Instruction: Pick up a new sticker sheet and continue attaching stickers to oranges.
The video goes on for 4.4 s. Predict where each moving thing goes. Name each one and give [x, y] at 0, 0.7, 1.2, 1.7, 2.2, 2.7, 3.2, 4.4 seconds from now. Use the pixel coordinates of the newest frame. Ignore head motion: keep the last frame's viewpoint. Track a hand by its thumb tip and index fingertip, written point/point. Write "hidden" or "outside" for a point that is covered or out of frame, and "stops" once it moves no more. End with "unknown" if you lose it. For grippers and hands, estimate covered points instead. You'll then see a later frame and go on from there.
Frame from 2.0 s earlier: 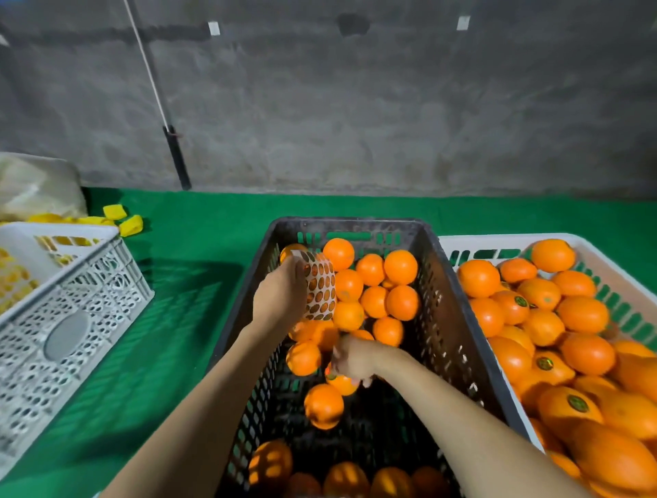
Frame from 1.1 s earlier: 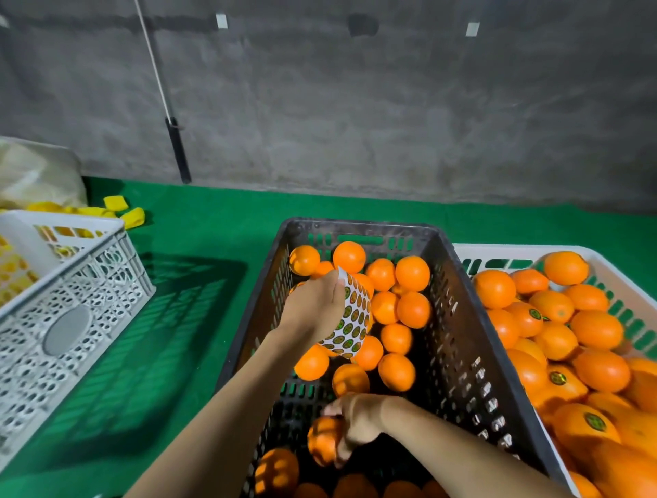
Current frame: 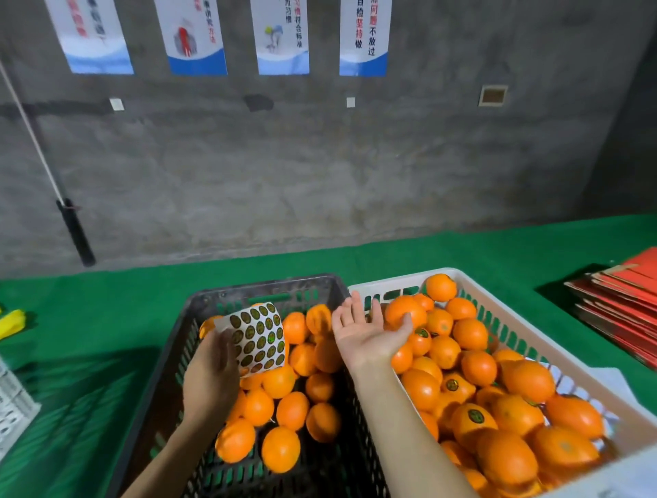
white sheet of round stickers: [254, 337] [259, 382] [254, 381] [252, 388] [251, 395] [250, 386] [240, 373] [241, 378]
orange: [406, 313] [456, 380] stops
left hand: [229, 331]/[232, 351] [237, 350]/[252, 350] [245, 350]/[257, 358] [238, 349]/[228, 376] [239, 357]/[244, 363] [243, 360]/[244, 336] [209, 356]/[213, 337] [217, 349]/[231, 339]
right hand: [405, 308]/[370, 300] [255, 349]/[256, 329] [251, 354]/[252, 340] [258, 352]/[259, 359] [257, 357]/[251, 349] [255, 357]/[253, 344] [264, 347]/[264, 359] [271, 468]/[296, 417]

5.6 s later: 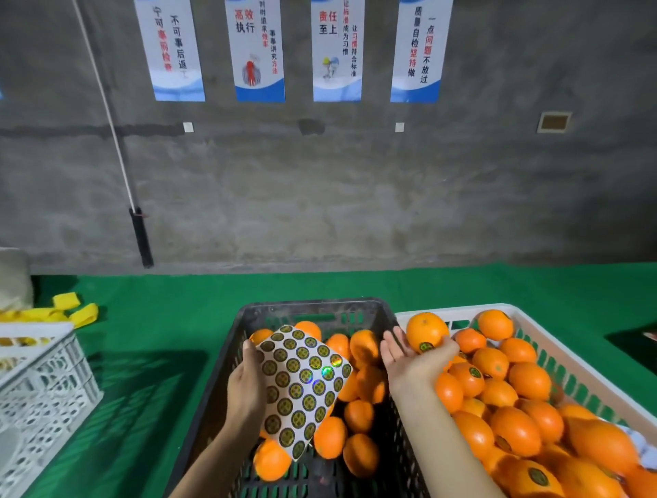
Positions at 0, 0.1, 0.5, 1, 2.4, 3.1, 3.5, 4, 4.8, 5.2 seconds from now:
white sheet of round stickers: [300, 387] [300, 392] [313, 397] [292, 381] [299, 397] [255, 359] [262, 371] [267, 373] [259, 358] [274, 369]
orange: [426, 332] [435, 337] [485, 392] stops
orange: hidden hidden hidden hidden hidden [358, 418] [370, 419] [368, 413] [344, 364] [436, 331]
left hand: [245, 341]/[274, 358] [249, 342]/[278, 359] [267, 348]/[290, 363] [278, 345]/[299, 360] [296, 356]/[295, 390] [246, 347]/[257, 364] [254, 347]/[253, 377] [261, 353]/[257, 383] [250, 347]/[257, 371] [262, 353]/[266, 377]
right hand: [440, 333]/[401, 326] [451, 337]/[407, 325] [430, 329]/[415, 330] [297, 369]/[299, 356] [299, 376]/[296, 367] [353, 396]/[355, 407] [379, 422]/[374, 411] [375, 398]/[371, 387] [328, 360]/[356, 357] [456, 337]/[395, 329]

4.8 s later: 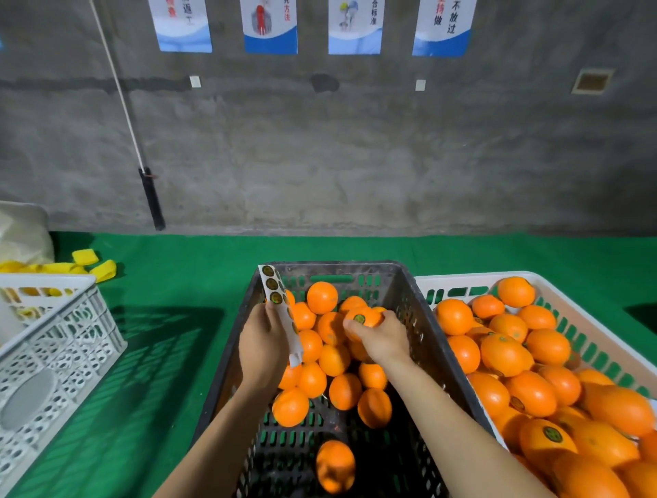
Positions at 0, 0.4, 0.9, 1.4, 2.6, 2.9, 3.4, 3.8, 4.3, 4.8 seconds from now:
white sheet of round stickers: [280, 313] [294, 324] [310, 331] [325, 342] [317, 348] [296, 325] [305, 372] [312, 371] [312, 369] [305, 367]
orange: [362, 323] [460, 294] [521, 450] stops
left hand: [272, 302]/[279, 325] [283, 309]/[287, 332] [300, 315]/[297, 341] [313, 320]/[328, 328] [311, 320]/[301, 346] [276, 302]/[281, 331] [294, 330]/[288, 347] [301, 331]/[295, 346] [301, 327]/[297, 344] [299, 329]/[294, 339]
right hand: [347, 319]/[374, 317] [481, 300]/[416, 291] [390, 295]/[378, 297] [320, 321]/[324, 307] [320, 335]/[327, 344] [334, 321]/[333, 330] [347, 328]/[344, 330] [339, 332]/[339, 338] [342, 329]/[349, 343] [320, 326]/[341, 328]

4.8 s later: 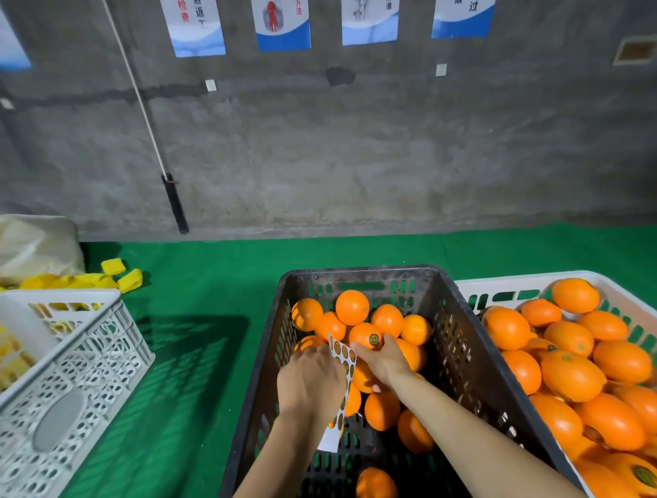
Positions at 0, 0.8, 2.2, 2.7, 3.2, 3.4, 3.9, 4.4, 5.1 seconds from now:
white sheet of round stickers: [340, 390] [352, 351] [374, 383] [356, 361] [352, 353] [351, 351] [351, 353] [366, 397] [365, 388]
orange: [365, 339] [488, 325] [575, 433] stops
left hand: [330, 348]/[326, 358] [344, 348]/[338, 352] [351, 348]/[367, 354] [349, 338]/[341, 372] [346, 334]/[355, 357] [343, 337]/[351, 355] [341, 335]/[351, 343] [344, 330]/[352, 344] [341, 329]/[339, 358]
right hand: [352, 339]/[374, 339] [504, 325]/[458, 327] [358, 356]/[361, 333] [359, 362]/[355, 334] [360, 366]/[360, 346] [359, 367]/[361, 349] [357, 365]/[359, 350] [358, 358]/[355, 351] [357, 362]/[355, 344]

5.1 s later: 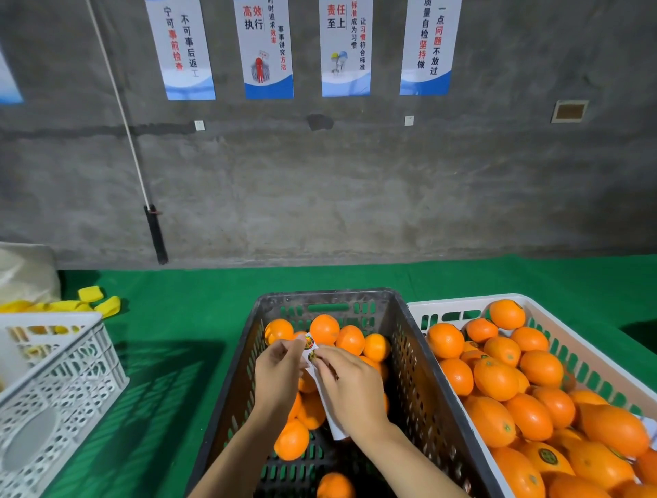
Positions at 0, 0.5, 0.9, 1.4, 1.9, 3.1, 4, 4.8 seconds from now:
white sheet of round stickers: [321, 388] [326, 388] [318, 391] [308, 395] [294, 383] [292, 380] [290, 371] [317, 401]
orange: hidden [370, 443] [370, 443] [370, 443] [370, 443] [368, 440] [454, 318] [469, 373]
left hand: [303, 339]/[300, 363] [319, 341]/[325, 344] [325, 362]/[333, 345] [315, 364]/[324, 347] [286, 358]/[290, 345] [287, 361]/[294, 346] [283, 356]/[281, 341] [296, 363]/[306, 372]
right hand: [316, 367]/[314, 351] [318, 354]/[326, 338] [329, 345]/[326, 366] [330, 344]/[321, 357] [375, 406]/[374, 408] [392, 455]/[368, 410] [467, 322]/[419, 305] [327, 349]/[319, 343]

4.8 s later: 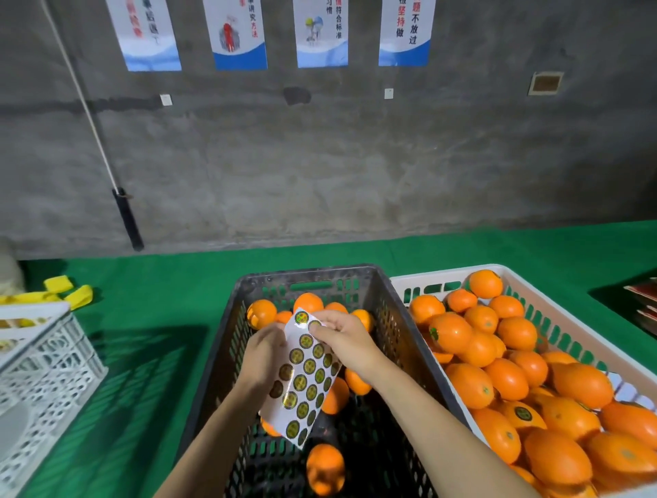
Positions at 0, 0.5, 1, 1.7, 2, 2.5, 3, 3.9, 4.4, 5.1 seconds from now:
white sheet of round stickers: [302, 378] [291, 381] [299, 397] [289, 409] [290, 410] [288, 363] [293, 365] [295, 364] [253, 350] [276, 357]
orange: [325, 468] [325, 468] [325, 468] [325, 468] [325, 468] [325, 468] [325, 468] [326, 486] [344, 311] [489, 313]
left hand: [280, 342]/[289, 351] [291, 337]/[302, 346] [299, 339]/[303, 358] [297, 346]/[292, 364] [289, 345]/[283, 362] [273, 335]/[270, 355] [277, 336]/[274, 347] [278, 333]/[277, 350] [235, 319]/[245, 326] [264, 321]/[276, 329]
right hand: [311, 326]/[302, 320] [303, 340]/[304, 320] [304, 345]/[313, 359] [304, 349]/[322, 366] [316, 346]/[335, 364] [316, 432]/[319, 430] [327, 456]/[323, 451] [321, 491]/[318, 455] [354, 299]/[346, 314] [410, 285]/[410, 278]

